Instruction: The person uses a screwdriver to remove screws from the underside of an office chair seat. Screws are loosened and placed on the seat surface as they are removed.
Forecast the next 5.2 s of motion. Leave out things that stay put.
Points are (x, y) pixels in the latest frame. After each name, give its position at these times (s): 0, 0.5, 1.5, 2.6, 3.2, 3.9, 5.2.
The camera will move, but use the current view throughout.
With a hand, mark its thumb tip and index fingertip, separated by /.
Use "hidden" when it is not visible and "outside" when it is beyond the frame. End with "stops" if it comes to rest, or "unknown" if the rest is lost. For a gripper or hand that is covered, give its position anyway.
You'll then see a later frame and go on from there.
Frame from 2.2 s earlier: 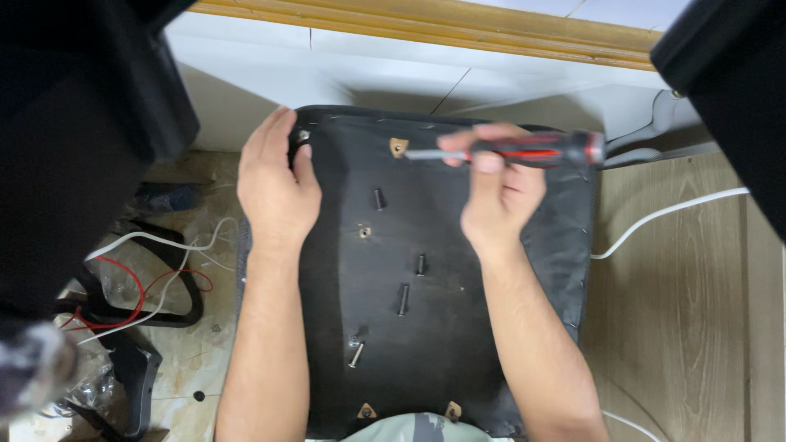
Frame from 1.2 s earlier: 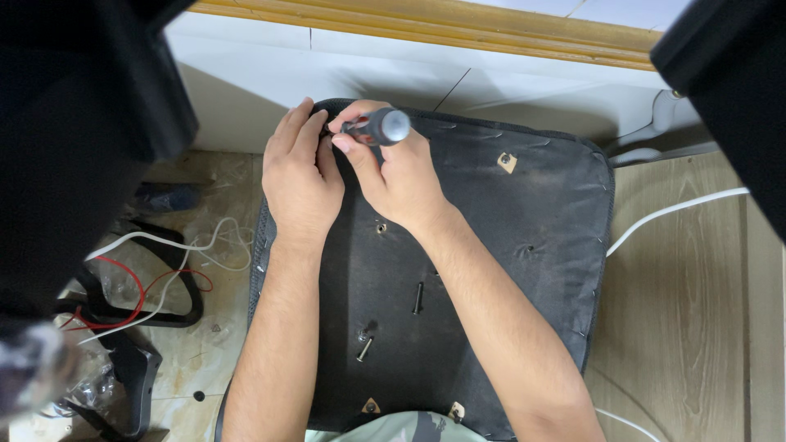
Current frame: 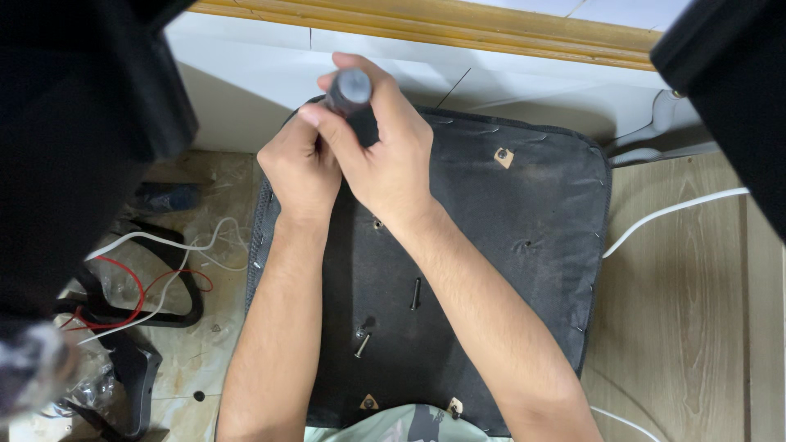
red and black screwdriver: (346, 95) (337, 77) (325, 67) (315, 71) (314, 76) (328, 77) (341, 85)
right hand: (313, 109)/(340, 62) (314, 110)/(336, 46) (305, 99)/(322, 49) (299, 108)/(324, 42) (294, 99)/(322, 52) (302, 100)/(335, 56) (319, 110)/(336, 83)

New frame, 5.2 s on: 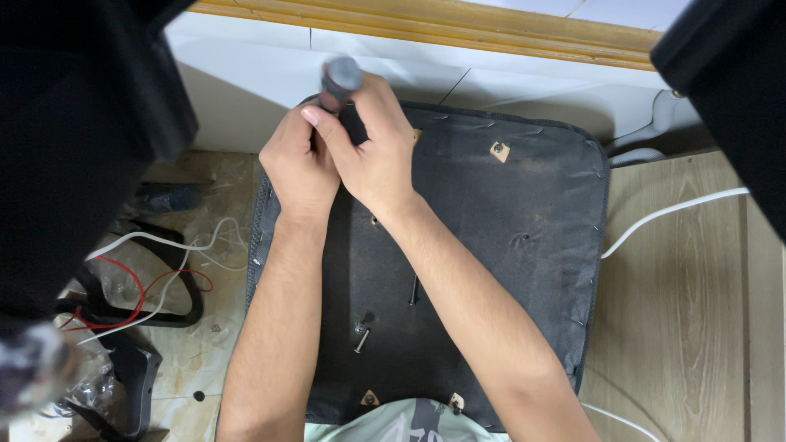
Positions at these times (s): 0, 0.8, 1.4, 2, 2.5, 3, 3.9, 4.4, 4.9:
red and black screwdriver: (336, 86) (356, 105) (568, 177) (620, 242) (611, 257) (627, 254) (630, 252) (623, 245) (623, 244)
black screw: hidden hidden (368, 188) hidden hidden hidden hidden (521, 231) (519, 227)
left hand: (322, 110)/(324, 103) (330, 116)/(331, 103) (322, 128)/(317, 107) (378, 201)/(381, 185) (425, 219)/(428, 199) (525, 235)/(531, 220) (517, 231)/(534, 209) (515, 235)/(515, 218) (517, 235)/(515, 225)
right hand: (315, 112)/(331, 85) (324, 119)/(345, 90) (549, 175)/(574, 150) (609, 239)/(636, 216) (603, 253)/(638, 228) (623, 252)/(647, 225) (628, 252)/(650, 223) (620, 251)/(610, 219) (608, 250)/(603, 224)

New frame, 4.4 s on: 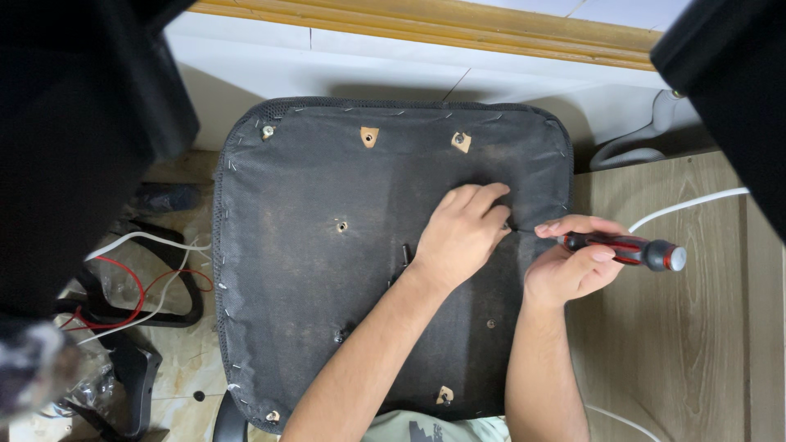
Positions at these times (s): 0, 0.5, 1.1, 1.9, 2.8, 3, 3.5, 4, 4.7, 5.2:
red and black screwdriver: (610, 247) (611, 248) (614, 250) (596, 238) (597, 225) (597, 218) (582, 215) (592, 229) (606, 228) (603, 215)
right hand: (608, 254)/(598, 219) (596, 255)/(591, 225) (597, 260)/(595, 224) (550, 219)/(569, 209) (542, 214)/(567, 206) (561, 224)/(566, 204) (552, 227)/(559, 200) (544, 221)/(562, 208) (557, 233)/(559, 205) (561, 225)/(563, 200)

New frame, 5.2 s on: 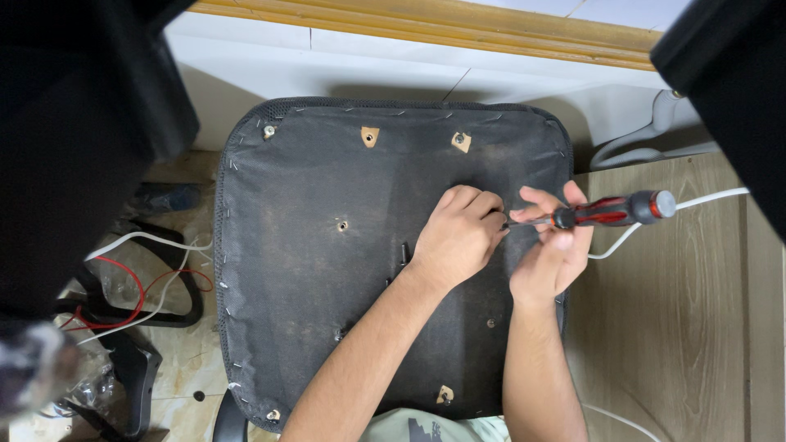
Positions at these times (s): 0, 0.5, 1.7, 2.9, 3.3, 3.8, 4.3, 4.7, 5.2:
red and black screwdriver: (601, 212) (582, 213) (594, 215) (601, 211) (584, 221) (574, 215) (590, 233) (574, 231) (573, 224)
right hand: (559, 223)/(561, 198) (545, 219)/(557, 200) (555, 223)/(564, 200) (559, 221)/(566, 200) (546, 223)/(551, 201) (535, 221)/(552, 215) (542, 229)/(556, 205) (535, 228)/(554, 206) (536, 232)/(552, 204)

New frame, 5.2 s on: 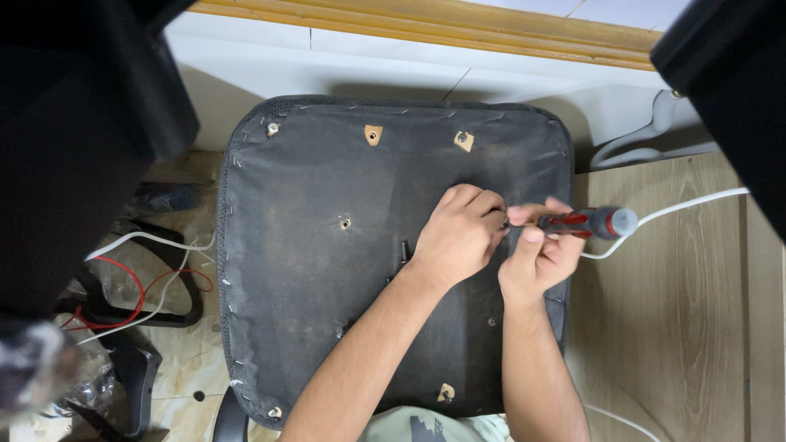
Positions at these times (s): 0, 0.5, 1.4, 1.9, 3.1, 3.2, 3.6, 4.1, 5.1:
red and black screwdriver: (572, 223) (573, 224) (579, 230) (583, 227) (592, 217) (590, 219) (594, 218) (586, 212) (590, 222)
right hand: (536, 231)/(551, 203) (547, 240)/(562, 201) (549, 238)/(558, 206) (550, 234)/(557, 203) (556, 235)/(563, 199) (552, 230)/(560, 202) (559, 233)/(562, 203) (558, 225)/(560, 203) (541, 221)/(562, 207)

